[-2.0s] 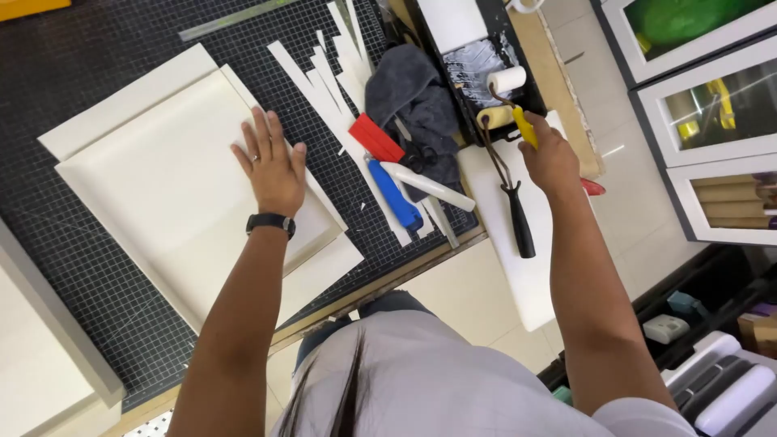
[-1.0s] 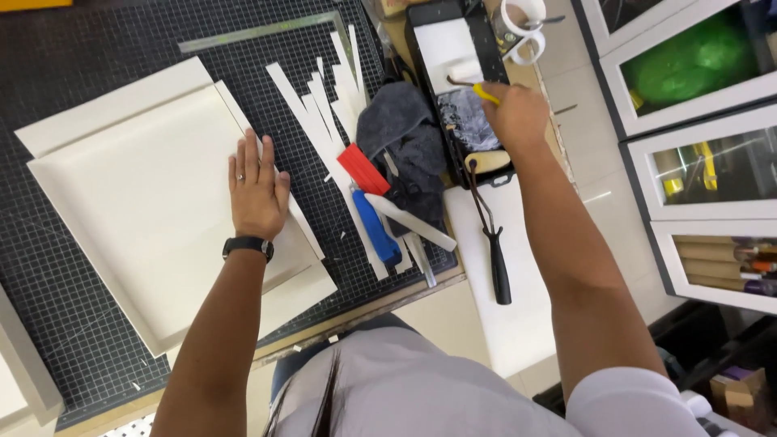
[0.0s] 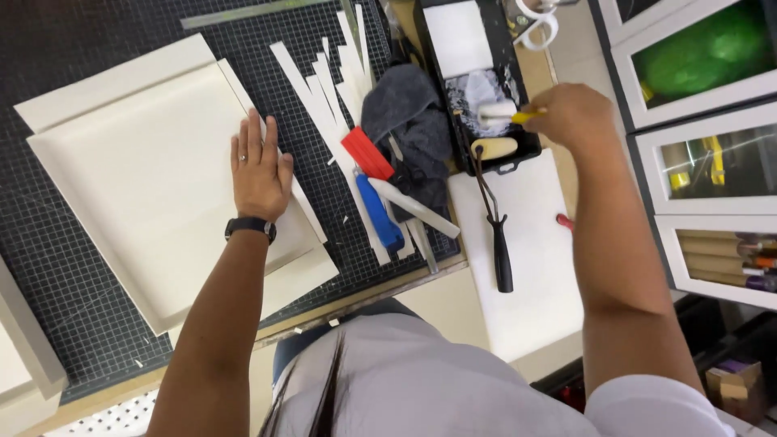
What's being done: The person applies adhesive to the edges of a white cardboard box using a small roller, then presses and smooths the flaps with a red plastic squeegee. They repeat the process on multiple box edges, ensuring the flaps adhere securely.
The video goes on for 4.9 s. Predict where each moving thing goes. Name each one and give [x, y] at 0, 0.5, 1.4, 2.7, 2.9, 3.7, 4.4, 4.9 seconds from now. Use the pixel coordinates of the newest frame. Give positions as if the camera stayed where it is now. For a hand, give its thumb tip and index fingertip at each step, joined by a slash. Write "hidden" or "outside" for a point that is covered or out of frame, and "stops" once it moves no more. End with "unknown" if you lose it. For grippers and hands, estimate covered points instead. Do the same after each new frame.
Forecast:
small roller with yellow handle: [520, 117] [512, 87] [504, 86] [338, 218] [312, 221] [238, 93] [239, 95] [244, 90]
shallow white cardboard box: [164, 192] [164, 192] [164, 192] [164, 192] [164, 192] [147, 197] [140, 196] [140, 199]
left hand: [285, 154]/[270, 119] [284, 152]/[270, 117] [287, 156]/[272, 119] [271, 131]/[255, 92] [225, 70]/[212, 36] outside outside [146, 3]/outside
right hand: [530, 128]/[528, 124] [517, 99]/[517, 82] [512, 99]/[511, 82] [357, 243]/[343, 215] [330, 243]/[315, 221] [254, 121]/[241, 88] [258, 122]/[243, 91] [261, 118]/[248, 85]

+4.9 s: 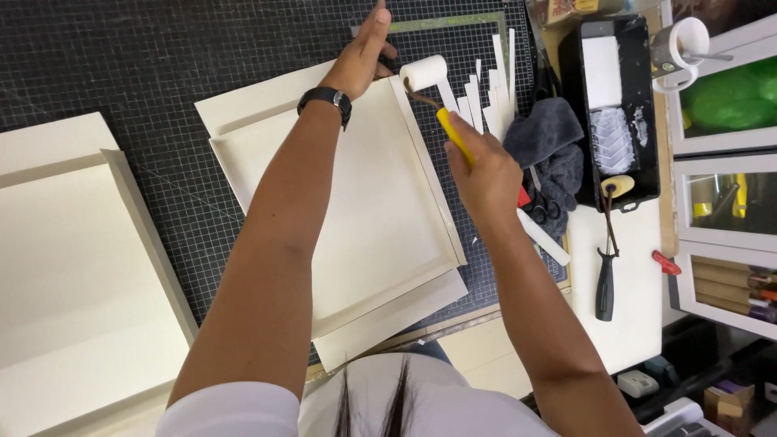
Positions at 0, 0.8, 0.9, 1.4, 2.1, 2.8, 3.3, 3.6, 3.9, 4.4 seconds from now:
small roller with yellow handle: [443, 117] [450, 196] [435, 163] [474, 252] [474, 250] [513, 303] [511, 293] [527, 296] [534, 302] [658, 201]
shallow white cardboard box: [340, 216] [333, 209] [335, 208] [338, 207] [340, 207] [340, 198] [338, 197] [339, 196] [337, 195] [328, 198]
left hand: [379, 23]/outside [393, 29]/[404, 9] [396, 24]/[409, 25] [475, 119]/[471, 88] [496, 168]/[487, 140] [509, 202]/[497, 168] [514, 215]/[499, 181] [517, 213]/[501, 181] [520, 213]/[500, 182] [544, 143]/[552, 97]
right hand: [450, 144]/[454, 114] [463, 221]/[459, 197] [445, 189]/[444, 164] [489, 279]/[486, 258] [488, 278]/[488, 253] [526, 331]/[525, 303] [524, 318]/[526, 299] [533, 321]/[536, 300] [544, 329]/[549, 307] [657, 225]/[673, 206]

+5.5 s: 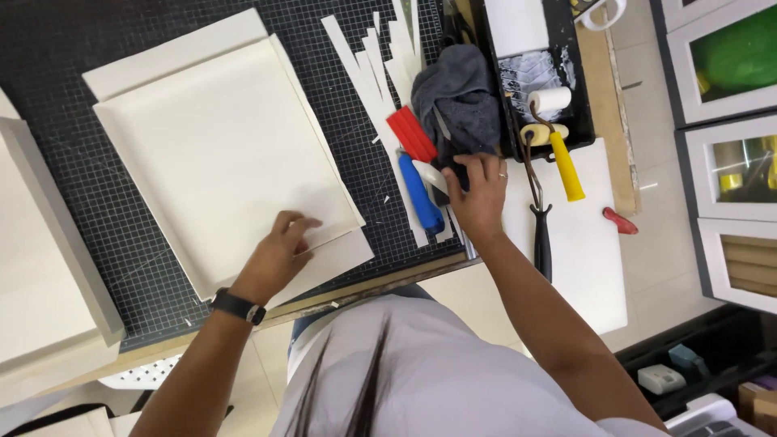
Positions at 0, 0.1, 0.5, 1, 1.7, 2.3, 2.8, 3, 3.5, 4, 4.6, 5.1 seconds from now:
shallow white cardboard box: [228, 164] [217, 170] [198, 177] [210, 174] [209, 174] [226, 165] [229, 145] [224, 149] [223, 144] [231, 144] stops
white bone folder: [431, 176] [431, 176] [437, 188] [342, 176] [306, 204] [448, 127] [459, 145] stops
left hand: [308, 257]/[320, 227] [284, 270]/[296, 236] [307, 199]/[269, 169] [302, 179]/[262, 143] [245, 148]/[264, 146] [297, 234]/[303, 181] [270, 226]/[274, 200] [299, 229]/[297, 232] [304, 221]/[295, 222] [306, 222]/[301, 220] [269, 225]/[263, 222] [238, 232]/[232, 227]
right hand: [447, 169]/[457, 161] [433, 174]/[446, 168] [449, 204]/[458, 191] [365, 180]/[347, 161] [330, 210]/[305, 195] [456, 150]/[456, 124] [351, 182]/[338, 173] [337, 220]/[328, 220] [337, 214]/[323, 215] [342, 211]/[331, 209] [316, 211]/[320, 215] [286, 222]/[286, 219]

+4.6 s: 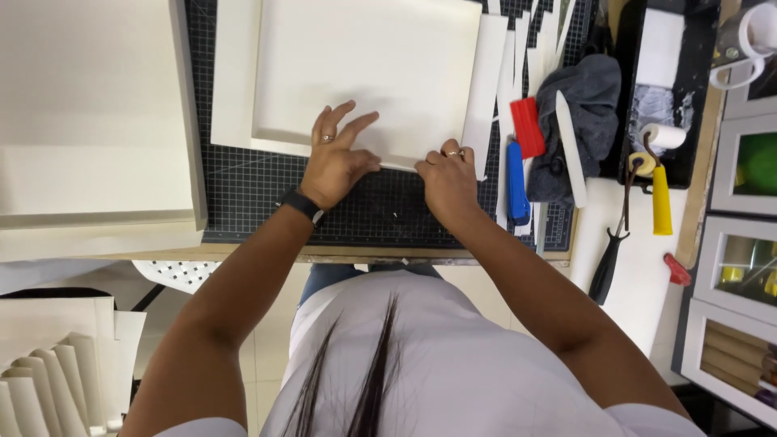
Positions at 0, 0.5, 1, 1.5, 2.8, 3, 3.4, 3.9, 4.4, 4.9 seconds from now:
shallow white cardboard box: [364, 75] [364, 75] [356, 74] [356, 77] [358, 73] [360, 73] [362, 67] [360, 66] [368, 74] [356, 113]
left hand: [382, 164]/[378, 159] [354, 161]/[350, 154] [320, 154]/[301, 170] [299, 152]/[291, 161] [276, 149]/[273, 140] [277, 140]/[270, 141] [268, 143]/[266, 133] [267, 149]/[283, 115] outside [339, 28]/[354, 10]
right hand: [419, 167]/[420, 172] [390, 168]/[390, 165] [358, 165]/[353, 163] [332, 160]/[327, 158] [427, 171]/[435, 155] [446, 174]/[452, 171] [444, 173]/[450, 169] [444, 172]/[448, 167] [538, 171]/[550, 175] [565, 157]/[581, 151]

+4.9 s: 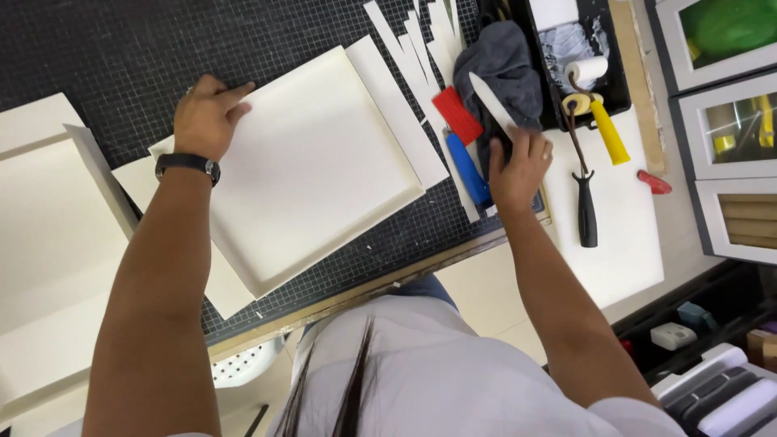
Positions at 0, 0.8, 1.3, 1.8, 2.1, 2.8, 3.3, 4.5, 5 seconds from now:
shallow white cardboard box: [294, 172] [292, 186] [292, 189] [292, 190] [293, 188] [294, 187] [299, 187] [303, 166] [264, 157]
white bone folder: [500, 114] [375, 72] [364, 73] [364, 45] [360, 72] [367, 78] [337, 47] hidden [390, 160]
left hand: [244, 106]/[250, 85] [339, 138]/[328, 123] [340, 138]/[327, 126] [340, 139]/[327, 129] [340, 140]/[328, 130] [341, 141]/[326, 131] [315, 166]/[307, 152] [246, 95]/[236, 89] [235, 137]/[212, 109]
right hand: [497, 139]/[509, 129] [399, 75]/[373, 68] [393, 86]/[369, 64] [392, 64]/[373, 34] [399, 92]/[375, 60] [389, 111]/[375, 79] [361, 79]/[335, 48] [443, 215]/[449, 185] [398, 194]/[396, 169]

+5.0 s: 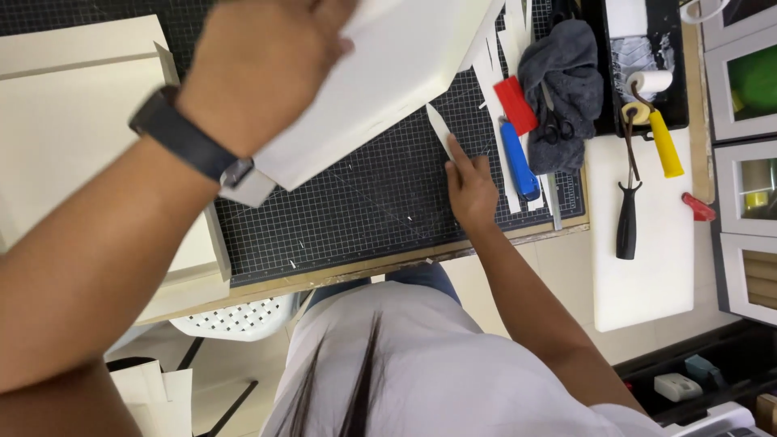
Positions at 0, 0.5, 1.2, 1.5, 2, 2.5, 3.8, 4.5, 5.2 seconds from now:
shallow white cardboard box: [364, 73] [397, 88] [389, 87] [392, 90] [390, 96] [391, 99] [376, 106] stops
white bone folder: [443, 134] [444, 125] [437, 130] [445, 122] [414, 142] [426, 131] [403, 143] [425, 125] [379, 159]
left hand: [342, 47]/[331, 12] [364, 126]/[390, 56] [358, 122]/[386, 51] [359, 124]/[390, 55] [363, 125]/[391, 57] [361, 124]/[392, 60] [364, 117]/[387, 56] stops
right hand: [449, 165]/[454, 139] [448, 150]/[451, 125] [442, 155]/[443, 131] [450, 150]/[451, 126] [427, 173]/[422, 146] [433, 162]/[434, 134] [417, 172]/[412, 148] [429, 152]/[429, 128] [390, 190]/[388, 163]

